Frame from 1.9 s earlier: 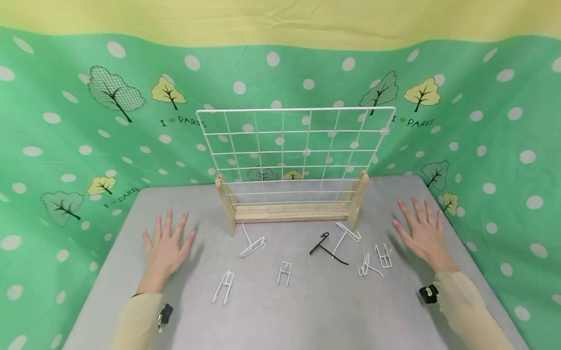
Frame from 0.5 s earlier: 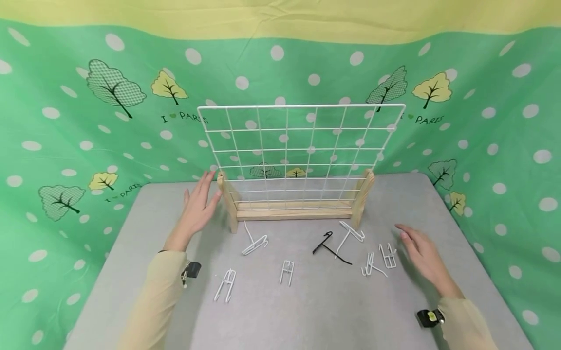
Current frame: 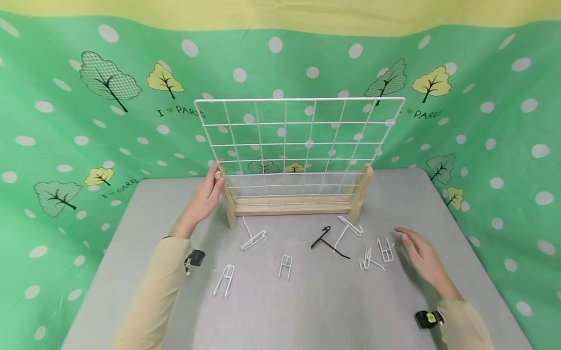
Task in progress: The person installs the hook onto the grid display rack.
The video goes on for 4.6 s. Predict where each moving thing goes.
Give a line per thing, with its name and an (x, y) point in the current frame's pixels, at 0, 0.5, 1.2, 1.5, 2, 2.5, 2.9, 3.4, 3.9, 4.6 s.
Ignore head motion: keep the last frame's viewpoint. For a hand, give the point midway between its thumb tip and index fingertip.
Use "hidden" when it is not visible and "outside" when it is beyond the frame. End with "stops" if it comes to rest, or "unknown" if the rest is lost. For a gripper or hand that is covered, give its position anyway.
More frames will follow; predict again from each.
white wire hook: (386, 250) (386, 250) (386, 250) (386, 250) (385, 250) (383, 248) (381, 248) (380, 244) (382, 239) (381, 232)
right hand: (400, 234) (403, 240) (393, 249) (389, 248) (387, 249) (386, 248) (382, 249) (383, 242) (389, 233) (392, 234)

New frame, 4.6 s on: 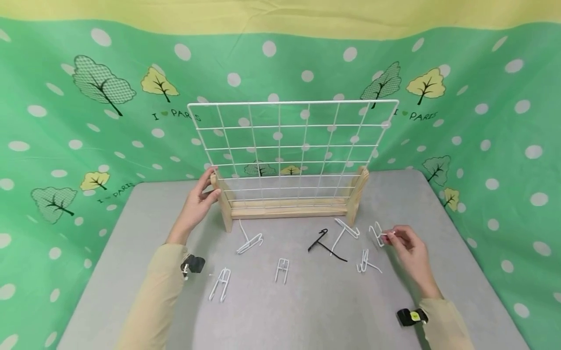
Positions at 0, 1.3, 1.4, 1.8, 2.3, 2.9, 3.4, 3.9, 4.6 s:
white wire hook: (378, 234) (375, 226) (376, 224) (374, 215) (374, 210) (370, 203) (367, 198) (361, 194) (351, 190)
right hand: (389, 236) (385, 237) (385, 236) (382, 228) (382, 223) (378, 216) (375, 211) (371, 207) (359, 199)

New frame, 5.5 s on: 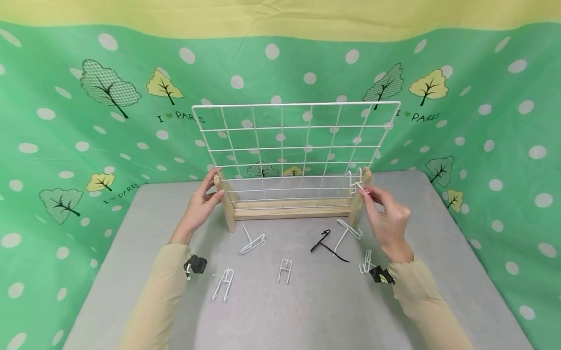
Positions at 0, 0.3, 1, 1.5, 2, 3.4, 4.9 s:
white wire hook: (356, 182) (359, 174) (363, 161) (370, 148) (383, 135) (372, 139) (372, 137)
right hand: (362, 191) (365, 184) (369, 169) (377, 156) (388, 142) (374, 147) (379, 206)

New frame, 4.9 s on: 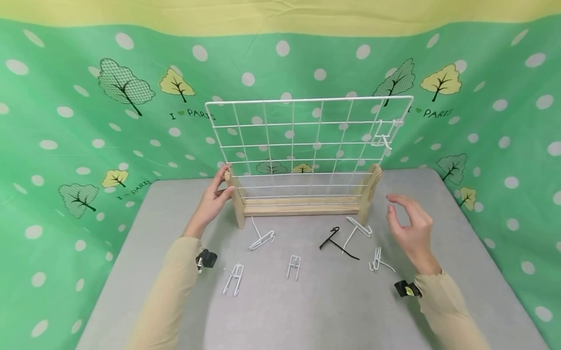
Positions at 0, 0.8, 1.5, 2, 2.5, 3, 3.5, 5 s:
white wire hook: (377, 260) (377, 260) (377, 260) (377, 260) (376, 260) (376, 261) (370, 253) (369, 230)
right hand: (389, 202) (379, 231) (382, 254) (380, 260) (377, 260) (377, 260) (373, 252) (374, 230)

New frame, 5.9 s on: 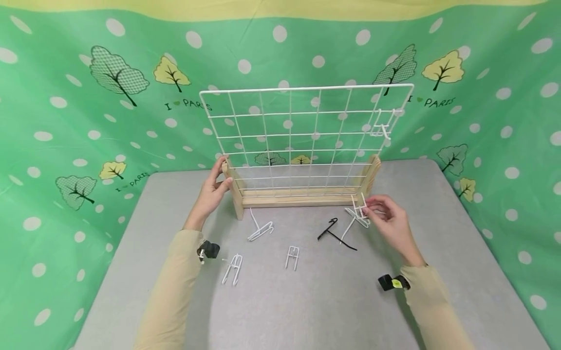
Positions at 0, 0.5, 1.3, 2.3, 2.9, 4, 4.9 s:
white wire hook: (359, 207) (359, 198) (355, 186) (355, 185) (358, 176) (350, 160) (346, 161)
right hand: (365, 207) (364, 199) (361, 186) (361, 186) (364, 176) (355, 160) (351, 161)

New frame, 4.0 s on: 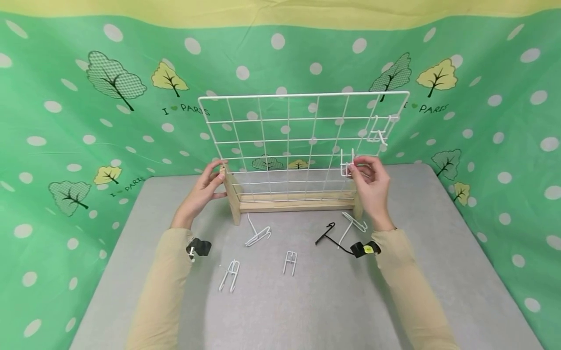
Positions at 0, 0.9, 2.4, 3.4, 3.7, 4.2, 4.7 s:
right hand: (352, 164) (348, 165) (352, 173) (351, 190) (354, 195) (349, 208) (336, 228)

